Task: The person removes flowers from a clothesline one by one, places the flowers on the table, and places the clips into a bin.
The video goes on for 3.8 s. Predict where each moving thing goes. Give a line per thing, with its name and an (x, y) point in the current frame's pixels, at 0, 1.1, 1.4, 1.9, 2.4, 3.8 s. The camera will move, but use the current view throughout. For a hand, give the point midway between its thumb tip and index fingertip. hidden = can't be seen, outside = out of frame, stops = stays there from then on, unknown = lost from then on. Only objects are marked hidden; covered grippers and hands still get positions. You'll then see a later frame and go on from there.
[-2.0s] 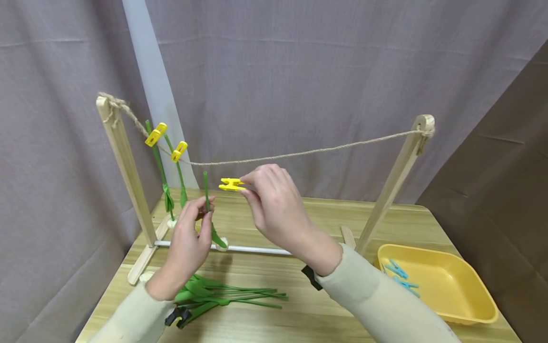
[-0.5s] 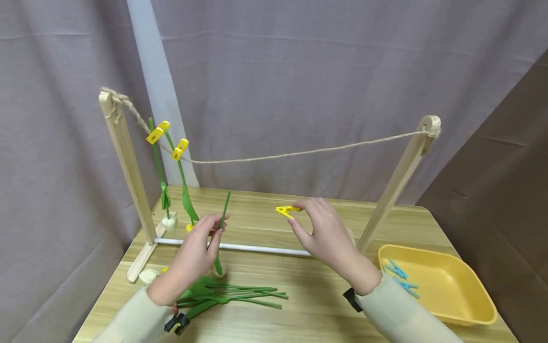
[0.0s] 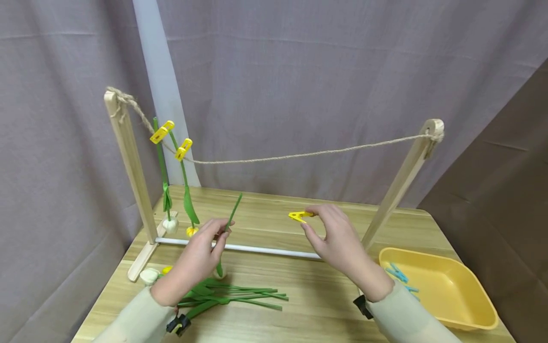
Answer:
pale pink tulip: (223, 232) (210, 245) (214, 251) (212, 261) (210, 262) (212, 256)
yellow clothespin: (301, 216) (356, 243) (373, 251) (401, 264) (420, 272) (431, 294)
left hand: (242, 229) (256, 253) (255, 264) (256, 272) (246, 280) (245, 276)
right hand: (313, 217) (369, 245) (385, 252) (414, 265) (431, 271) (446, 277)

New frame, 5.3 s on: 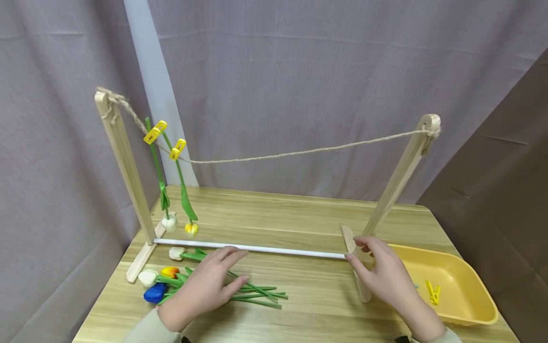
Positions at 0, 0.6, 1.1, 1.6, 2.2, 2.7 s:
yellow tulip: (182, 184) (182, 184) (182, 184) (186, 188) (177, 186) (174, 177)
left hand: (259, 263) (240, 229) (200, 189) (198, 174) (190, 171) (184, 171)
right hand: (358, 247) (312, 224) (265, 199) (217, 174) (188, 155) (191, 154)

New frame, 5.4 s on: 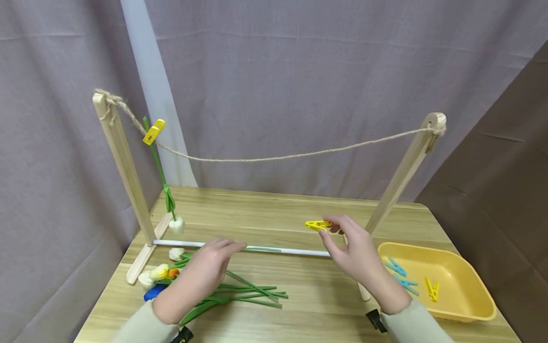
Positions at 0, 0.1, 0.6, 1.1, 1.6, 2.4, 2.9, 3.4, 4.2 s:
yellow tulip: (214, 257) (211, 259) (204, 278) (206, 278) (206, 278) (205, 283) stops
yellow clothespin: (319, 226) (324, 229) (369, 252) (414, 269) (443, 280) (418, 278) stops
left hand: (248, 247) (249, 254) (246, 279) (247, 284) (249, 282) (258, 277) (256, 274) (225, 238) (174, 164)
right hand: (331, 226) (337, 230) (382, 254) (422, 270) (453, 277) (453, 273) (417, 260) (332, 241) (223, 185)

